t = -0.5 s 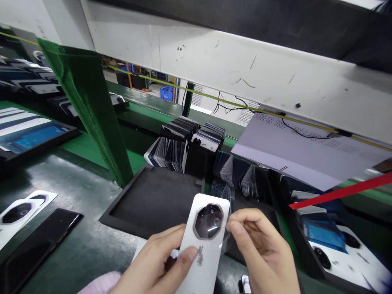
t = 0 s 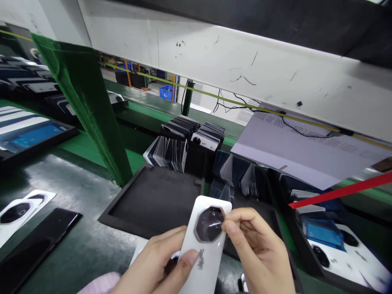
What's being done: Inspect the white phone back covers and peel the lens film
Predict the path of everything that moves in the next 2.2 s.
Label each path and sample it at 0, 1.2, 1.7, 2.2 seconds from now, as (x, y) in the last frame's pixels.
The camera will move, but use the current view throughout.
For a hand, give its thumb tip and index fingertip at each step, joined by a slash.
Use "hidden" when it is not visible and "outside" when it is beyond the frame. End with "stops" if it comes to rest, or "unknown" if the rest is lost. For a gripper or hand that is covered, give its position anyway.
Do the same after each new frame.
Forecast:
white phone back cover: (203, 252) hidden outside hidden
clear lens film: (213, 225) hidden outside outside
right hand: (225, 216)/(223, 227) (222, 243)/(221, 255) outside outside

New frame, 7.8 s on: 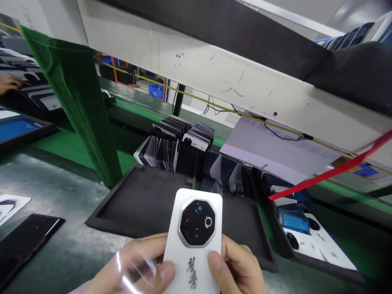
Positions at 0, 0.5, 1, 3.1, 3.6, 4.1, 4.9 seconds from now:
white phone back cover: hidden hidden (189, 245) hidden (196, 262) outside hidden
clear lens film: hidden hidden hidden (206, 223) (202, 228) (276, 290) (248, 290)

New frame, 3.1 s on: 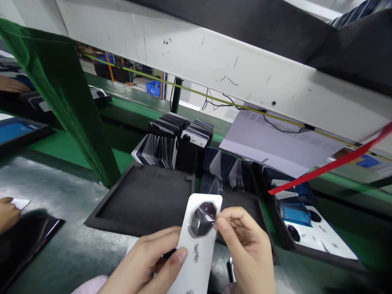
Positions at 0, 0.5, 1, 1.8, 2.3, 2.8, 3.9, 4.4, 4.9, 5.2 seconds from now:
white phone back cover: hidden (194, 259) outside hidden hidden hidden hidden hidden hidden hidden
stack of white phone back covers: hidden hidden outside outside outside outside (218, 199) (213, 198) stops
pile of white phone back covers: hidden hidden (142, 281) (142, 281) (142, 281) (142, 281) (142, 281) (142, 281) (142, 281) outside
small pile of white phone back covers: hidden hidden (171, 286) (171, 286) (171, 286) (171, 286) (171, 286) (171, 286) (171, 286) outside
clear lens film: (204, 220) (200, 225) (278, 283) (250, 282) hidden hidden hidden hidden hidden hidden
right hand: (216, 217)/(214, 226) (198, 236)/(203, 230) outside outside outside outside/(227, 283) (216, 199)/(219, 195) (220, 221)/(223, 207) outside/(184, 279) outside/(177, 285)

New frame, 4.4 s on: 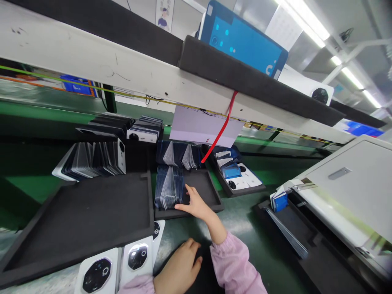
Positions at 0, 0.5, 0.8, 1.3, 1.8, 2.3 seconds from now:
pile of white phone back covers: (98, 278) (98, 278) outside outside (168, 292) (190, 287)
small pile of white phone back covers: (137, 266) (137, 266) (134, 291) (152, 287) (196, 271) (201, 267)
left hand: (203, 256)/(203, 248) (84, 267)/(90, 257) (90, 292)/(83, 283) outside/(94, 285) (158, 283)/(151, 268) (173, 236)/(169, 225)
right hand: (178, 200)/(180, 187) (154, 279)/(156, 261) (150, 284)/(150, 270) (153, 285)/(156, 288) (194, 274)/(198, 280) (216, 251)/(223, 265)

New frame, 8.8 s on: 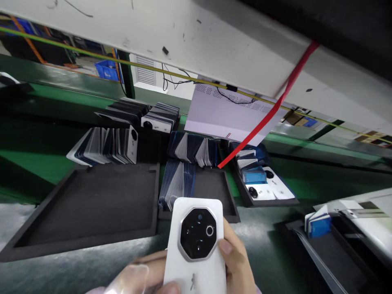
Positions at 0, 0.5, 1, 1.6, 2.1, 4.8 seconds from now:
white phone back cover: (195, 261) (198, 258) (188, 235) (191, 239) (194, 247) outside
clear lens film: hidden hidden hidden (212, 229) (206, 216) (259, 265)
right hand: (214, 229)/(190, 234) (215, 237)/(196, 219) (194, 232)/(194, 230) (210, 217)/(212, 228) (213, 208)/(214, 217) (205, 267)/(208, 252)

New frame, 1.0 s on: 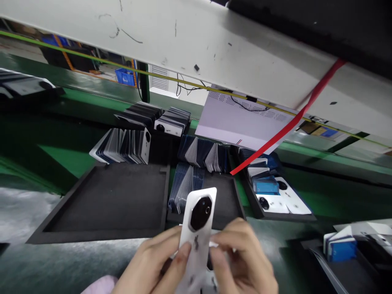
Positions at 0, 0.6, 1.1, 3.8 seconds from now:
white phone back cover: (196, 241) (199, 245) (202, 253) outside
clear lens film: hidden (224, 237) (217, 223) (271, 284)
left hand: (192, 244)/(205, 268) (198, 241)/(207, 262) (201, 248)/(210, 270) outside
right hand: (208, 236)/(209, 235) (224, 223)/(225, 235) (227, 215)/(227, 225) (211, 277)/(215, 262)

